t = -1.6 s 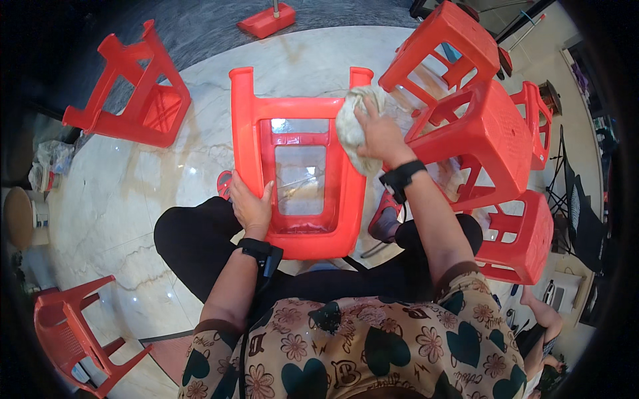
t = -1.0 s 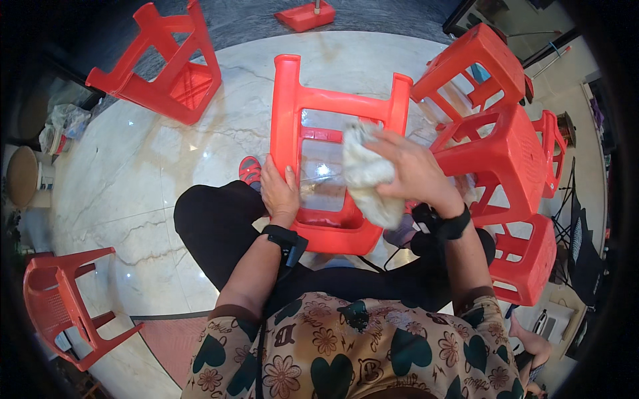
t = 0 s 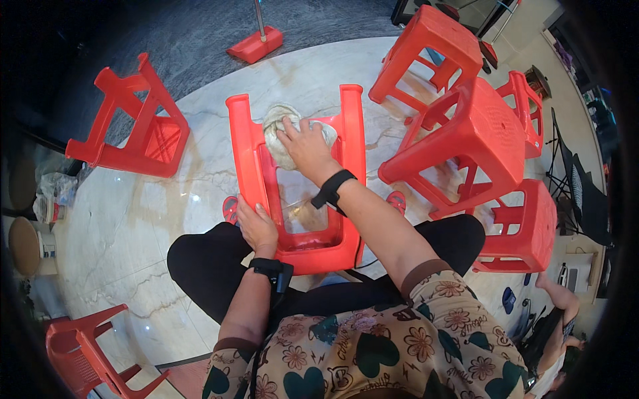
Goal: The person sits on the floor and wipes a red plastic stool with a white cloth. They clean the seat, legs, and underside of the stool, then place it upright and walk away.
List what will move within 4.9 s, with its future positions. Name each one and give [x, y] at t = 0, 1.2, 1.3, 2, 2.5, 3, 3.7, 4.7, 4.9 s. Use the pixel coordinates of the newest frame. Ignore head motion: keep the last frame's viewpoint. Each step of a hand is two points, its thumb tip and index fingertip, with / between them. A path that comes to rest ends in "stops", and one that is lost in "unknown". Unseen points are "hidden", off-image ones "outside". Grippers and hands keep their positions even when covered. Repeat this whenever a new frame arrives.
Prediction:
red plastic stool: [302, 185] [300, 184] [298, 184] [304, 176] [325, 174] [298, 184] [311, 181] [309, 176] [317, 179]
white cloth: [290, 137] [356, 152] [358, 181] [345, 240] [411, 159] [382, 148] [250, 128] [309, 120] [344, 125]
left hand: [259, 205]/[238, 196] [256, 204]/[235, 197] [254, 203]/[234, 196] [305, 191]/[300, 189] [284, 182]/[294, 181] [258, 193]/[247, 187] [276, 199]/[260, 192] [273, 196]/[258, 193] [277, 193]/[265, 189]
right hand: [295, 144]/[281, 128] [357, 170]/[358, 137] [358, 196]/[361, 161] [347, 249]/[345, 236] [415, 173]/[417, 148] [387, 163]/[398, 130] [260, 145]/[244, 120] [315, 128]/[309, 111] [352, 139]/[347, 116]

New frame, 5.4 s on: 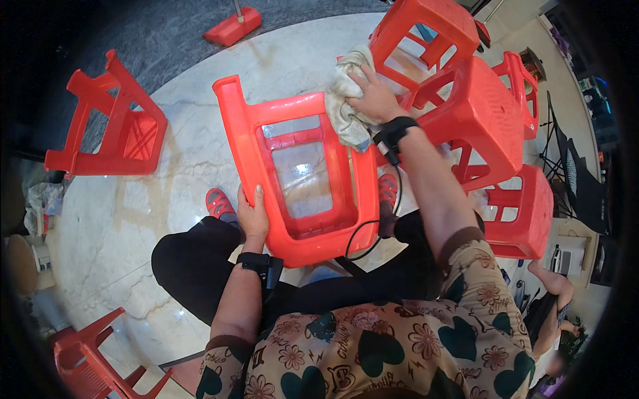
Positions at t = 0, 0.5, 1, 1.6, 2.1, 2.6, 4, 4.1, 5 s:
white cloth: [349, 98] [365, 168] [365, 237] [331, 235] [365, 116] [357, 140] [305, 109] [310, 110] [357, 101]
right hand: [350, 100]/[350, 70] [366, 181]/[366, 145] [379, 258]/[367, 245] [336, 254]/[327, 250] [378, 126]/[369, 90] [358, 161]/[358, 129] [321, 121]/[310, 94] [323, 120]/[314, 91] [364, 127]/[362, 94]

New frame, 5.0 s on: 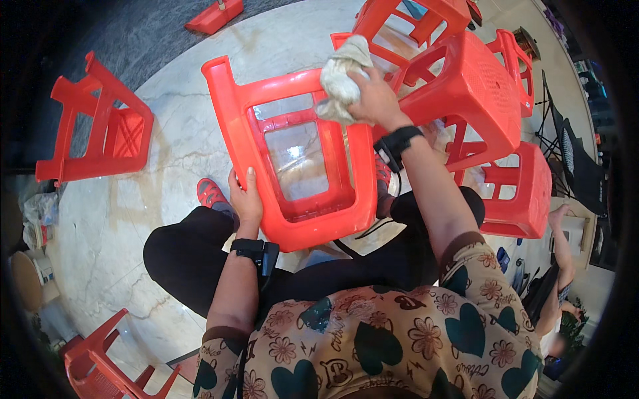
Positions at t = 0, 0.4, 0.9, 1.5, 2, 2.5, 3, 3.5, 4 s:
red plastic stool: [298, 150] [296, 149] [297, 140] [318, 140] [290, 132] [277, 137] [274, 146] stops
white cloth: [344, 80] [357, 174] [397, 177] [471, 122] [405, 127] [266, 208] [332, 177] [304, 59] [347, 148]
left hand: [250, 168]/[236, 165] [248, 166]/[236, 164] [255, 167]/[230, 150] [324, 149]/[322, 152] [252, 168]/[263, 162] [229, 182]/[247, 173] [222, 183]/[229, 177] [237, 174]/[206, 176] [238, 173]/[206, 176]
right hand: [354, 106]/[350, 73] [366, 211]/[362, 186] [424, 182]/[397, 148] [479, 130]/[471, 107] [398, 159]/[411, 117] [292, 235]/[281, 229] [363, 193]/[351, 175] [309, 86]/[309, 51] [354, 173]/[356, 136]

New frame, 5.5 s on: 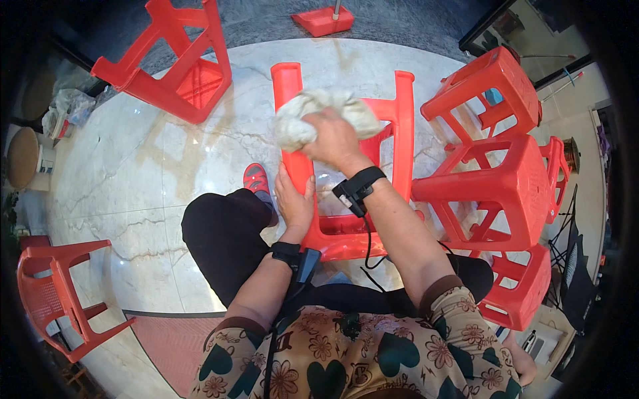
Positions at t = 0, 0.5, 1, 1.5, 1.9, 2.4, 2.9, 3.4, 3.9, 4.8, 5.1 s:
red plastic stool: [346, 165] [348, 166] [342, 164] [344, 162] [363, 169] [365, 145] [346, 149] [382, 143] [372, 164] [380, 162] [381, 162]
white cloth: [318, 118] [295, 119] [309, 179] [410, 205] [446, 223] [439, 221] [424, 233] [463, 223] [355, 220] [360, 232] [452, 202]
left hand: [311, 178]/[279, 163] [310, 177]/[280, 166] [297, 178]/[279, 164] [276, 168]/[298, 171] [308, 168]/[327, 171] [300, 177]/[309, 181] [243, 156]/[272, 155] [325, 183]/[332, 176] [308, 176]/[320, 183] [318, 175]/[335, 177] [314, 170]/[324, 178]
right hand: [313, 144]/[309, 120] [303, 146]/[290, 120] [321, 206]/[311, 178] [422, 223]/[420, 191] [462, 229]/[463, 208] [448, 227]/[449, 201] [437, 239]/[433, 207] [468, 230]/[476, 202] [356, 228]/[353, 193] [370, 210]/[342, 210] [468, 205]/[451, 179]

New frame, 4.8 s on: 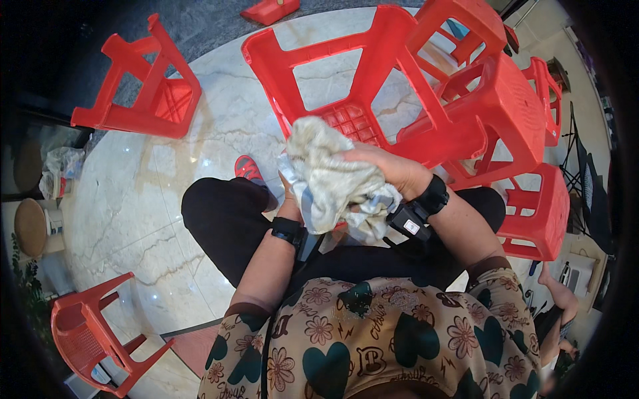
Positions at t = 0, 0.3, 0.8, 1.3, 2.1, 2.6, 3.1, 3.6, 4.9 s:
red plastic stool: [349, 115] [352, 115] [350, 127] [351, 130] [359, 131] [347, 122] [351, 127] [353, 121] [345, 117]
white cloth: [334, 180] [419, 123] [436, 141] [446, 158] [448, 140] [446, 176] [358, 206] [361, 186] [388, 150]
left hand: [293, 144]/[310, 142] [289, 142]/[301, 147] [288, 141]/[298, 143] [282, 138]/[288, 149] [309, 220]/[308, 216] [273, 152]/[286, 146] [288, 145]/[292, 138] [287, 137]/[291, 133] [311, 147]/[310, 145]
right hand: [334, 153]/[313, 165] [435, 120]/[412, 102] [412, 171]/[419, 154] [440, 174]/[453, 164] [452, 138]/[447, 126] [462, 166]/[453, 133] [367, 202]/[361, 187] [376, 193]/[370, 171] [415, 185]/[394, 150]

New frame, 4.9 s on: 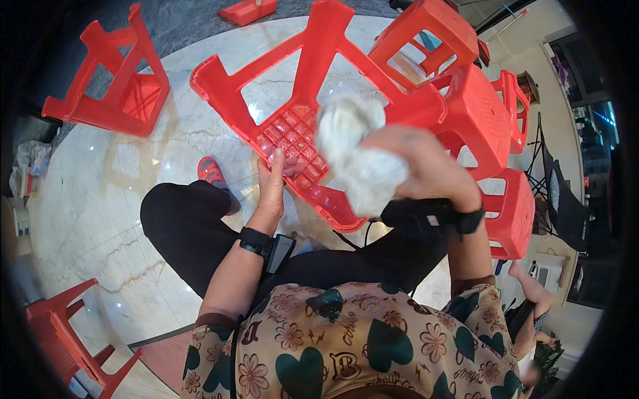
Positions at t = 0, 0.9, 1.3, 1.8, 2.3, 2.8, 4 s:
red plastic stool: [315, 120] [328, 130] [327, 127] [329, 127] [330, 134] [330, 133] [332, 140]
white cloth: [357, 152] [323, 200] [331, 201] [393, 163] [473, 145] [370, 186] [397, 161]
left hand: [279, 148]/[277, 146] [282, 138]/[288, 145] [280, 137]/[283, 144] [265, 127]/[279, 136] [250, 146]/[257, 138] [265, 147]/[258, 142] [302, 208]/[310, 186]
right hand: [384, 186]/[364, 151] [312, 203]/[308, 193] [326, 208]/[326, 201] [428, 155]/[409, 134] [451, 172]/[471, 140] [382, 209]/[389, 184] [397, 177]/[408, 148]

